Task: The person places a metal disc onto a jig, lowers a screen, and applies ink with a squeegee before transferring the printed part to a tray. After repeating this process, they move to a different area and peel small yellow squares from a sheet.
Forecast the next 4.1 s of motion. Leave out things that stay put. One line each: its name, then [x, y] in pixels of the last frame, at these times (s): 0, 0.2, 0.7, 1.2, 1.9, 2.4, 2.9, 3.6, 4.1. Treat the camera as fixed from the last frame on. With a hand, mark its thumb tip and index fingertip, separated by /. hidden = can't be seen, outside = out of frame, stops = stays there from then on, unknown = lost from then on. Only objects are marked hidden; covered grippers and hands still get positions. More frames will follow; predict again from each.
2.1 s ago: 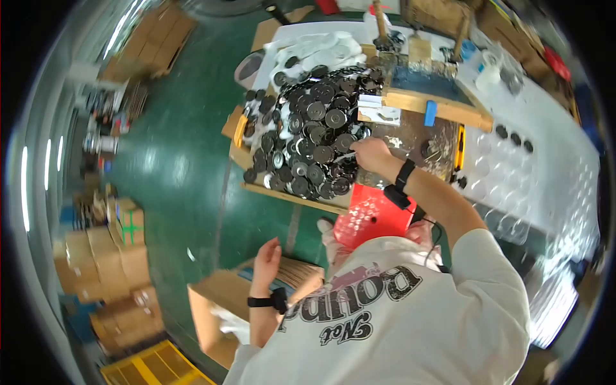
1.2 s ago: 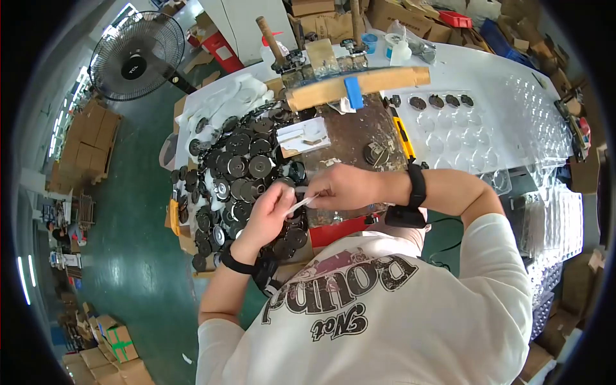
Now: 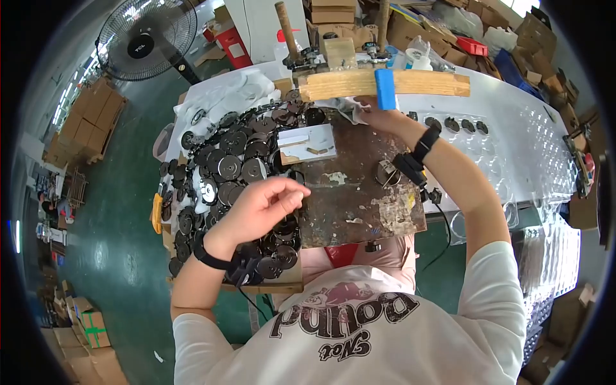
thin white strip: [280, 205] [264, 191] hidden hidden hidden hidden hidden hidden hidden
white wiping cloth: [354, 111] [355, 115] [354, 157] [365, 141] [374, 140] [422, 127] [435, 129] stops
white squeeze bottle: [420, 60] [420, 60] [420, 60] [420, 60] [433, 75] [467, 165] [465, 175] stops
left hand: [298, 197]/[306, 195] [264, 150]/[273, 150] [347, 152]/[349, 141] [357, 141]/[359, 139] [358, 127]/[358, 122] [407, 119]/[414, 124] [419, 118]/[426, 123] stops
right hand: [359, 112]/[357, 102] [352, 112]/[353, 101] [363, 149]/[363, 146] [412, 99]/[414, 93] [428, 76]/[438, 68] [475, 188]/[458, 148] [468, 200]/[457, 167] stops

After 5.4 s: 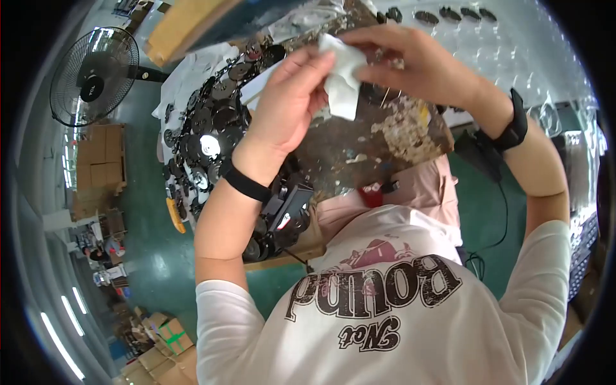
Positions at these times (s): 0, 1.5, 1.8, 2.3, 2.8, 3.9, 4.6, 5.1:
wooden screen printing frame: [226, 17] [219, 15] [219, 17] [234, 12] outside outside stops
white wiping cloth: [342, 75] [246, 40] [275, 23] [244, 34] [276, 35] hidden hidden hidden
dark metal disc: hidden hidden hidden hidden hidden [238, 151] [230, 130] [285, 68]
left hand: [328, 57]/[339, 54] [157, 45]/[189, 49] [155, 46]/[189, 50] [165, 47]/[193, 50] [173, 47]/[186, 23] [242, 168]/[235, 149] [231, 137]/[226, 131] [285, 82]/[281, 66]
right hand: [358, 68]/[346, 44] [250, 25]/[254, 33] [282, 19]/[278, 26] [249, 28]/[244, 39] [294, 38]/[288, 45] [503, 61]/[490, 51] [493, 56]/[481, 48] [512, 61]/[500, 52]

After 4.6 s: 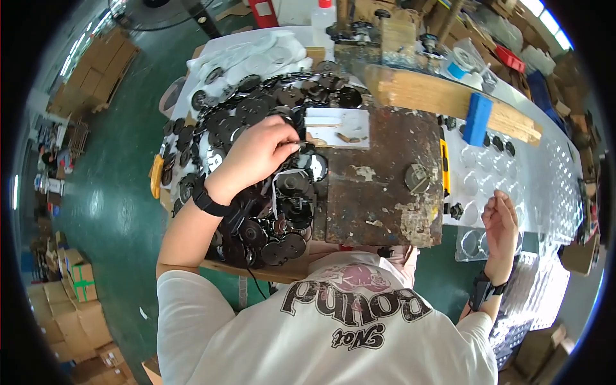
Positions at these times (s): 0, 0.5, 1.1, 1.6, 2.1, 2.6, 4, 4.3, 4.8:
wooden screen printing frame: [448, 98] [448, 98] [448, 98] [443, 99] [425, 119] [406, 140] [397, 144] [397, 144] [445, 100]
wooden squeegee: [398, 38] [398, 38] [398, 38] [398, 38] [398, 38] [397, 73] [380, 109] [387, 114] [397, 43]
dark metal disc: [295, 145] [366, 124] [358, 125] [355, 125] [352, 124] stops
left hand: [294, 153]/[292, 144] [361, 137]/[363, 120] [352, 133]/[361, 111] [355, 133]/[358, 115] [353, 150]/[357, 115] [358, 176]/[350, 136] [352, 185]/[346, 142] [354, 184]/[348, 142] [359, 114]/[372, 68]
right hand: [501, 199]/[497, 190] [510, 206]/[506, 197] [518, 168]/[511, 158] [509, 96]/[498, 82] [497, 122]/[488, 112] [404, 75]/[403, 62] [391, 117]/[381, 102] [402, 128]/[392, 113] [481, 100]/[473, 92]

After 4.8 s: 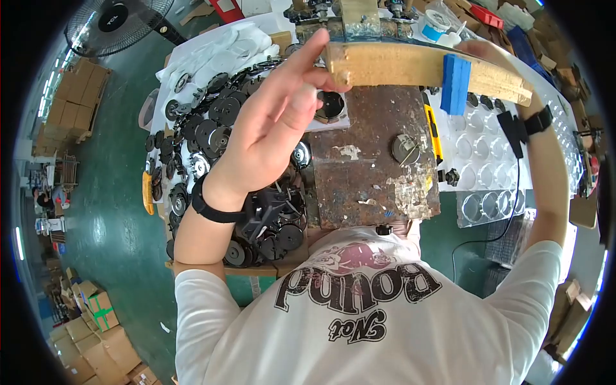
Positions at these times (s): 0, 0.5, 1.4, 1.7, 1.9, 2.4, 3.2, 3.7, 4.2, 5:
wooden screen printing frame: [419, 64] [417, 65] [417, 65] [417, 65] [417, 65] [418, 64] [376, 117] [386, 110] [419, 64] [419, 64]
wooden squeegee: [360, 17] [360, 17] [360, 17] [360, 17] [360, 17] [360, 17] [357, 95] [357, 15] stops
dark metal disc: [329, 105] [324, 101] [464, 117] [461, 120] stops
dark metal disc: hidden [254, 119] [298, 118] [330, 100] [336, 99] [330, 105] [324, 104] [324, 104] [324, 104] [440, 112]
left hand: [315, 96]/[325, 43] [251, 127]/[250, 98] [293, 115]/[289, 98] [332, 101]/[331, 84] [339, 99]/[339, 80] [319, 109]/[326, 91] [335, 161]/[324, 115] [338, 151]/[330, 102] [278, 128]/[285, 94] [252, 110]/[259, 95]
right hand: [461, 59]/[452, 51] [317, 112]/[325, 92] [469, 111]/[468, 105] [469, 98]/[468, 94] [481, 78]/[480, 69] [490, 47]/[473, 46] [370, 103]/[360, 87] [398, 28]/[388, 5] [396, 103]/[396, 89] [432, 104]/[431, 100]

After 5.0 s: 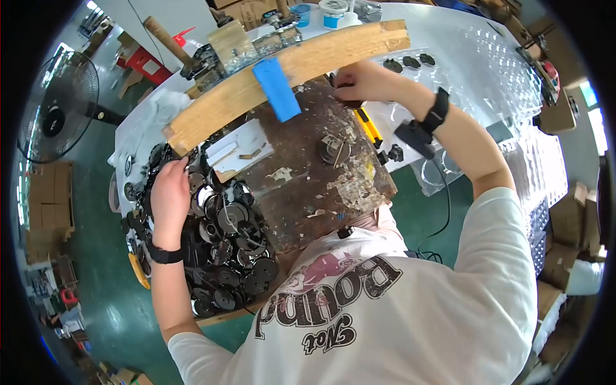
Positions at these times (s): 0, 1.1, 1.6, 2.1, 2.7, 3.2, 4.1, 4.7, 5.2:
wooden screen printing frame: [284, 73] [284, 73] [288, 108] [283, 136] [282, 132] [285, 73] [285, 73] [285, 73] [291, 69]
wooden squeegee: [233, 46] [233, 46] [233, 46] [244, 90] [243, 83] [225, 53] stops
dark metal disc: [350, 98] [403, 118] stops
dark metal disc: [189, 162] [249, 138] [233, 146] [233, 146] [233, 146] [233, 146] [360, 71] [408, 86] [408, 86]
dark metal disc: hidden hidden hidden hidden hidden hidden [171, 186] [241, 138] [246, 137]
left hand: [184, 175]/[185, 158] [253, 144]/[251, 123] [229, 163]/[224, 132] [265, 188]/[241, 152] [256, 186]/[235, 148] [197, 176]/[179, 142] [175, 187]/[168, 173] [241, 138]/[237, 119] [252, 144]/[249, 127]
right hand: [339, 95]/[340, 90] [381, 54]/[374, 41] [360, 61]/[331, 48] [255, 88]/[237, 77] [255, 74]/[243, 59] [328, 73]/[317, 68] [355, 80]/[359, 73] [393, 64]/[391, 56] [350, 6]/[338, 13]

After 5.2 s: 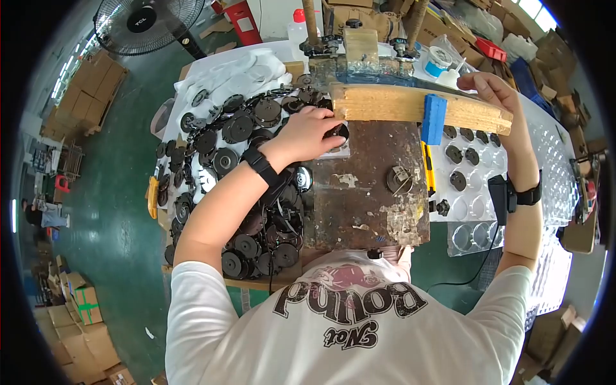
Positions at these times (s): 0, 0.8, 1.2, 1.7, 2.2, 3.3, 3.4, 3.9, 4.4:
wooden screen printing frame: [414, 101] [384, 141] [374, 147] [377, 150] [412, 104] stops
wooden squeegee: [361, 51] [361, 51] [357, 105] [365, 93] [362, 50] stops
dark metal disc: [336, 133] [328, 133] [323, 133] [323, 133] [323, 133] [483, 144] [493, 156] [488, 160] [488, 160]
dark metal disc: hidden hidden hidden hidden hidden [271, 133] [276, 136] [331, 130] [333, 134]
left hand: [337, 141]/[340, 125] [331, 161]/[328, 123] [336, 181]/[325, 139] [336, 177]/[326, 135] [298, 132]/[289, 94] [264, 127]/[267, 115] [273, 130]/[276, 117] [330, 129]/[333, 112] [325, 143]/[336, 125]
right hand: [478, 80]/[465, 78] [432, 119]/[422, 101] [369, 112]/[360, 97] [379, 98]/[370, 81] [429, 123]/[421, 109] [474, 140]/[480, 136] [486, 146]/[492, 141] [489, 127]/[491, 119] [475, 86]/[462, 78]

